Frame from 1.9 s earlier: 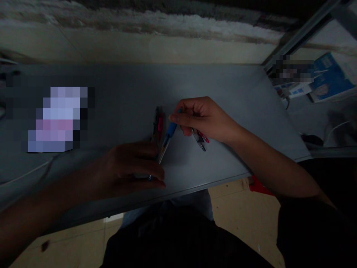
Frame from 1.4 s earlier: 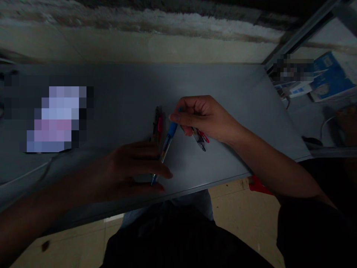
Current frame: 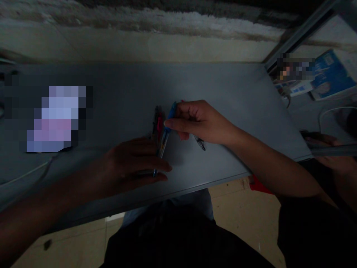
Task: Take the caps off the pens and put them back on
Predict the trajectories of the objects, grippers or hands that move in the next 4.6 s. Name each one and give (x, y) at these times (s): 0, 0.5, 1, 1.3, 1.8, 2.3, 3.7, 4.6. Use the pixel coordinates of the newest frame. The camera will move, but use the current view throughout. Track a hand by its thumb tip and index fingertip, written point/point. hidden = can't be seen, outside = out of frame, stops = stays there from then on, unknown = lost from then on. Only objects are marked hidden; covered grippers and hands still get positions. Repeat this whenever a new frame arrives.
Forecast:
blue pen: (165, 140) (165, 140) (166, 136) (182, 123) (185, 130) (190, 138) stops
red pen: (158, 131) (158, 131) (158, 131) (158, 131) (157, 133) (149, 131) (171, 141) (162, 125)
left hand: (163, 171)/(167, 173) (165, 177)/(167, 173) (162, 170)/(166, 173) (162, 161)/(170, 139) (163, 153)/(158, 147) (146, 140)/(146, 131) (148, 144)/(157, 147) (144, 133)/(152, 134)
right hand: (154, 132)/(179, 131) (154, 133)/(178, 132) (154, 131)/(179, 135) (169, 109)/(189, 118) (179, 118)/(186, 118) (166, 132)/(178, 132) (161, 152)/(185, 148) (169, 127)/(166, 117)

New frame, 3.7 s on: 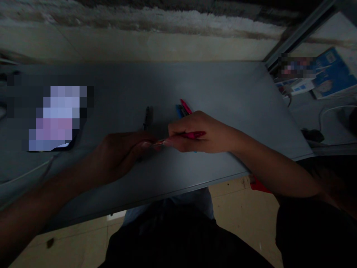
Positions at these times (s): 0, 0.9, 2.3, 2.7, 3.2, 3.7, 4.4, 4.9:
red pen: (170, 140) (161, 124) (162, 125) (158, 125) (153, 121) (156, 127) (155, 123) (168, 132)
left hand: (147, 143)/(157, 146) (144, 132)/(152, 134) (149, 134)/(155, 124) (144, 130)/(151, 123) (140, 129)/(147, 120) (146, 134)/(154, 124) (144, 134)/(150, 121) (160, 164)/(171, 159)
right hand: (160, 151)/(184, 147) (168, 126)/(165, 116) (165, 131)/(165, 113) (165, 113)/(178, 123) (165, 115)/(177, 115) (166, 117)/(185, 131) (164, 118)/(184, 129) (162, 110)/(177, 120)

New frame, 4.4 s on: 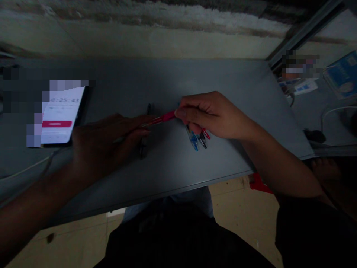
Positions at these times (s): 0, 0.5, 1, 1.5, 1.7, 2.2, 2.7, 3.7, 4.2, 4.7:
red pen: (157, 120) (170, 130) (164, 128) (164, 127) (164, 128) (164, 130) (164, 129) (164, 129) (167, 130) (183, 134)
left hand: (145, 131)/(152, 119) (161, 162)/(172, 157) (164, 167)/(164, 161) (162, 167)/(161, 163) (162, 170)/(162, 161) (163, 171)/(164, 162) (163, 168)/(166, 164) (165, 165)/(162, 163) (166, 171)/(170, 162) (153, 133)/(146, 118)
right hand: (167, 114)/(186, 127) (164, 107)/(179, 117) (164, 123)/(172, 124) (160, 128)/(173, 130) (159, 130)/(174, 131) (159, 131)/(176, 134) (160, 130)/(175, 135) (160, 134)/(174, 135) (156, 119)/(173, 128) (170, 126)/(182, 127)

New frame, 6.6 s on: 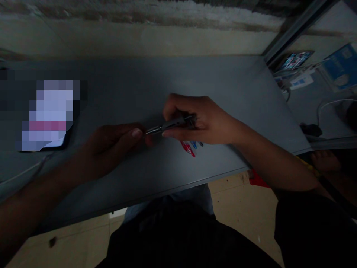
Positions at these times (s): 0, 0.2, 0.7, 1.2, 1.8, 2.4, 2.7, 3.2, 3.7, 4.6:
black and grey pen: (160, 128) (159, 123) (156, 120) (159, 120) (163, 114) (165, 112) (165, 113) (160, 121) (159, 126) (150, 117)
right hand: (160, 135)/(176, 132) (159, 124)/(173, 129) (164, 125)/(161, 113) (163, 119)/(165, 116) (165, 116)/(165, 108) (166, 118)/(169, 105) (167, 117)/(170, 106) (164, 121)/(163, 116) (154, 125)/(170, 123) (158, 112)/(171, 115)

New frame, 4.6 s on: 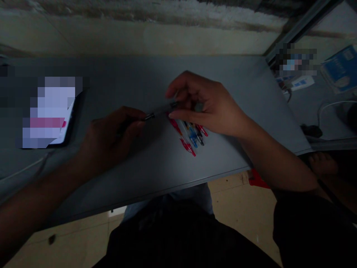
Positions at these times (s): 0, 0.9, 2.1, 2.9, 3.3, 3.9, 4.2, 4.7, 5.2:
black and grey pen: (151, 115) (159, 124) (168, 137) (166, 132) stops
left hand: (142, 125)/(145, 120) (148, 129)/(152, 126) (159, 174)/(170, 163) (162, 165)/(168, 163) (163, 168)/(169, 164) stops
right hand: (160, 110)/(172, 113) (163, 122)/(174, 124) (165, 121)/(170, 114) (166, 118)/(160, 95) (165, 121)/(162, 113) (167, 121)/(162, 115) (166, 123)/(162, 115) stops

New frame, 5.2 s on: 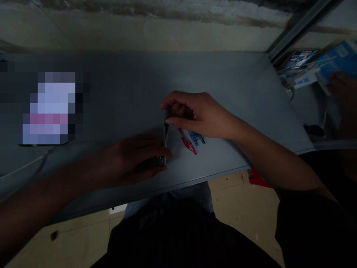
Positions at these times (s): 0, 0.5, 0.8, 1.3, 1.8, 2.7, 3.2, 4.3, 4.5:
blue pen: (191, 134) (191, 134) (191, 134) (191, 134) (191, 134) (191, 134) (187, 123) (168, 126) (168, 126)
red pen: (181, 132) (181, 132) (181, 132) (181, 132) (181, 132) (181, 132) (181, 132) (164, 137) (164, 137)
black and grey pen: (166, 132) (166, 131) (165, 130) (166, 132) (166, 132) (166, 134) (152, 121) (156, 122) (156, 122)
red pen: hidden hidden hidden hidden hidden hidden (198, 120) (184, 123) (190, 120)
black and grey pen: (201, 138) (201, 138) (201, 138) (201, 138) (201, 138) (201, 138) (195, 126) (172, 123) (172, 123)
left hand: (162, 166)/(170, 160) (163, 165)/(170, 158) (163, 163)/(169, 158) (163, 165)/(169, 162) (164, 169)/(170, 160) (160, 163)/(168, 160) (160, 148)/(162, 141) (163, 159)/(178, 149) (163, 158)/(178, 148)
right hand: (165, 123)/(161, 113) (164, 119)/(158, 103) (164, 117)/(160, 96) (165, 119)/(163, 112) (164, 118)/(163, 111) (165, 119)/(163, 111) (183, 111)/(181, 101) (180, 122)/(172, 119) (184, 115)/(179, 105)

